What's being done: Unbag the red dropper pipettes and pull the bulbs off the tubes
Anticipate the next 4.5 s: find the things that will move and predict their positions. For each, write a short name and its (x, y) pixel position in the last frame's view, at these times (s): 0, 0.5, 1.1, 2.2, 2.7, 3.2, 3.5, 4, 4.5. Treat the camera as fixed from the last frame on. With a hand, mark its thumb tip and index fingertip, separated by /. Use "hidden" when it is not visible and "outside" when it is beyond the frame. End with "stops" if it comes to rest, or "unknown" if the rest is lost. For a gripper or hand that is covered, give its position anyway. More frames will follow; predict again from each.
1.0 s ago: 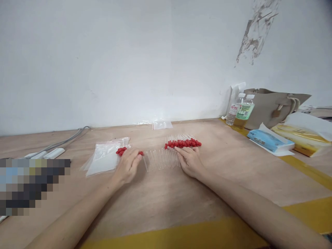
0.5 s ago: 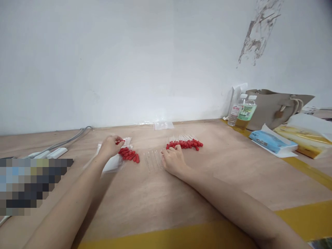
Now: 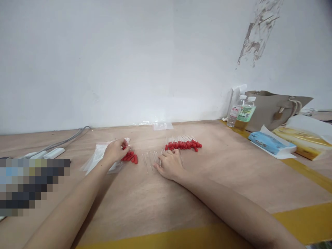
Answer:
red rubber bulb: hidden (167, 147) (167, 145) (155, 167) (158, 167) (160, 170) (160, 173) (159, 170) (158, 171)
clear pipette tube: hidden hidden (169, 140) (166, 165) (166, 167) (168, 171) (168, 172) (167, 170) (165, 171)
left hand: (130, 147)/(126, 147) (140, 142)/(137, 144) (168, 150)/(163, 150) (153, 169)/(155, 166) (158, 169)/(161, 168) (159, 171)/(161, 175) (159, 172)/(159, 177) (160, 171)/(159, 173) (159, 171)/(155, 177)
right hand: (154, 164)/(160, 162) (157, 164)/(162, 159) (183, 161)/(183, 160) (168, 163)/(163, 161) (166, 168)/(163, 166) (169, 170)/(167, 170) (171, 172)/(167, 171) (166, 171)/(165, 171) (172, 169)/(166, 169)

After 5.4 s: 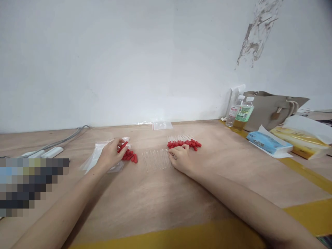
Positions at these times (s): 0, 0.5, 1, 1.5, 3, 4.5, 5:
clear pipette tube: (171, 154) (165, 160) (163, 161) hidden hidden hidden hidden
red rubber bulb: hidden hidden hidden hidden (170, 146) (164, 141) (157, 166)
clear pipette tube: hidden hidden hidden hidden hidden (169, 138) (168, 168)
left hand: (127, 146)/(124, 143) (129, 151)/(129, 150) (129, 153)/(133, 148) (135, 141)/(137, 139) (138, 149)/(140, 150) (163, 141)/(161, 145) (153, 171)/(156, 164)
right hand: (171, 153)/(169, 155) (163, 161)/(165, 162) (161, 164)/(165, 162) (163, 162)/(165, 161) (164, 161)/(166, 162) (171, 152)/(171, 148) (169, 169)/(167, 168)

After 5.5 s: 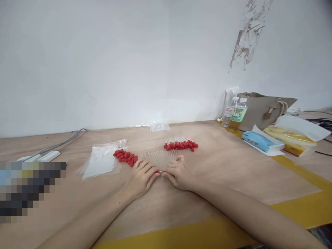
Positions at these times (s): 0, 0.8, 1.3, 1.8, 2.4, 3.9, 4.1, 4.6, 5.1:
red rubber bulb: (157, 172) (147, 167) (115, 150) (123, 158) hidden hidden hidden hidden hidden
clear pipette tube: (165, 172) (177, 156) (173, 157) (170, 161) hidden hidden hidden hidden hidden
red rubber bulb: hidden hidden hidden (166, 146) (157, 148) (157, 165) (159, 168) (157, 171) (137, 154)
clear pipette tube: hidden hidden hidden hidden hidden (168, 164) (166, 169) (165, 171) (176, 156)
left hand: (158, 173)/(158, 173) (145, 168)/(149, 169) (119, 151)/(117, 147) (129, 157)/(128, 156) (159, 147)/(156, 148) (156, 166)/(156, 162) (160, 170)/(161, 166) (158, 171)/(157, 172) (136, 156)/(138, 157)
right hand: (164, 173)/(163, 174) (180, 158)/(174, 155) (176, 157)/(173, 156) (169, 164)/(172, 162) (181, 152)/(180, 154) (170, 165)/(167, 163) (166, 168)/(166, 171) (168, 172)/(166, 171) (179, 157)/(174, 153)

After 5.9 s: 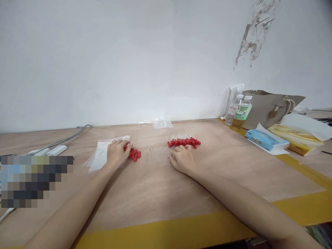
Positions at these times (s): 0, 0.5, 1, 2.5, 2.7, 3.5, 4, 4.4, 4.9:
red rubber bulb: (170, 144) (170, 144) (169, 142) (160, 170) (160, 172) (160, 170) (159, 172) (148, 166) (126, 145)
clear pipette tube: hidden hidden (172, 137) (168, 170) (168, 172) (167, 170) (165, 172) (175, 156) (178, 154)
left hand: (131, 144)/(131, 144) (166, 141)/(162, 143) (169, 142)/(165, 140) (160, 170)/(157, 175) (160, 172)/(156, 178) (160, 171)/(159, 173) (158, 170)/(156, 177) (148, 164)/(148, 171) (128, 148)/(129, 145)
right hand: (170, 156)/(173, 157) (179, 150)/(180, 150) (181, 153)/(180, 154) (166, 171)/(165, 170) (167, 171)/(166, 171) (165, 172)/(167, 177) (169, 172)/(165, 172) (180, 158)/(175, 155) (179, 153)/(176, 153)

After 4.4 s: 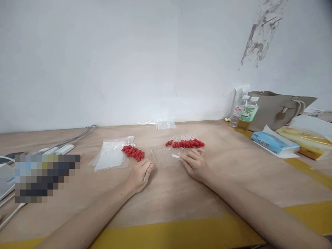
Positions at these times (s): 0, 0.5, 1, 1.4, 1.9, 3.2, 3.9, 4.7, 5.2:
red rubber bulb: (152, 166) (130, 145) (124, 143) (133, 149) hidden hidden hidden hidden hidden
red rubber bulb: hidden hidden hidden hidden hidden (162, 166) (163, 175) (116, 145) (121, 142)
clear pipette tube: hidden hidden hidden hidden hidden (173, 169) (170, 175) (188, 154) (184, 156)
left hand: (151, 165)/(152, 172) (132, 148)/(133, 145) (125, 146)/(122, 143) (135, 150)/(134, 150) (153, 143)/(152, 143) (158, 169)/(160, 165) (164, 174)/(161, 178) (120, 145)/(118, 140) (122, 144)/(121, 143)
right hand: (184, 160)/(178, 156) (182, 154)/(180, 154) (177, 161)/(178, 156) (176, 162)/(178, 156) (181, 155)/(180, 153) (172, 170)/(170, 167) (171, 175)/(171, 175) (190, 150)/(187, 150) (183, 155)/(183, 153)

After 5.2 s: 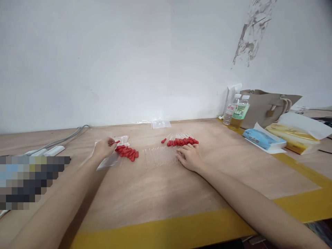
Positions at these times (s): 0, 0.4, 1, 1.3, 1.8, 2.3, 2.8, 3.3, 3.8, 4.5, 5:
red rubber bulb: (163, 140) (163, 140) (163, 140) (163, 138) (148, 159) (155, 165) (156, 172) (138, 158) (123, 147) (119, 146) hidden
clear pipette tube: (169, 135) (169, 135) (169, 135) (169, 134) (161, 151) (166, 165) (164, 172) (174, 158) (174, 154) (171, 157) hidden
left hand: (116, 144)/(115, 143) (116, 139)/(115, 141) (162, 138)/(160, 135) (163, 137)/(160, 137) (148, 160)/(145, 161) (156, 167)/(155, 165) (156, 173)/(154, 175) (148, 170)/(147, 176) (125, 148)/(126, 143) (124, 146)/(121, 146) (151, 141)/(149, 141)
right hand: (177, 154)/(177, 152) (174, 158)/(176, 152) (184, 151)/(182, 152) (183, 152)/(181, 150) (180, 148)/(178, 150) (167, 165)/(166, 164) (165, 173)/(163, 173) (178, 160)/(171, 158) (175, 155)/(172, 153) (169, 161)/(170, 152) (175, 155)/(177, 156)

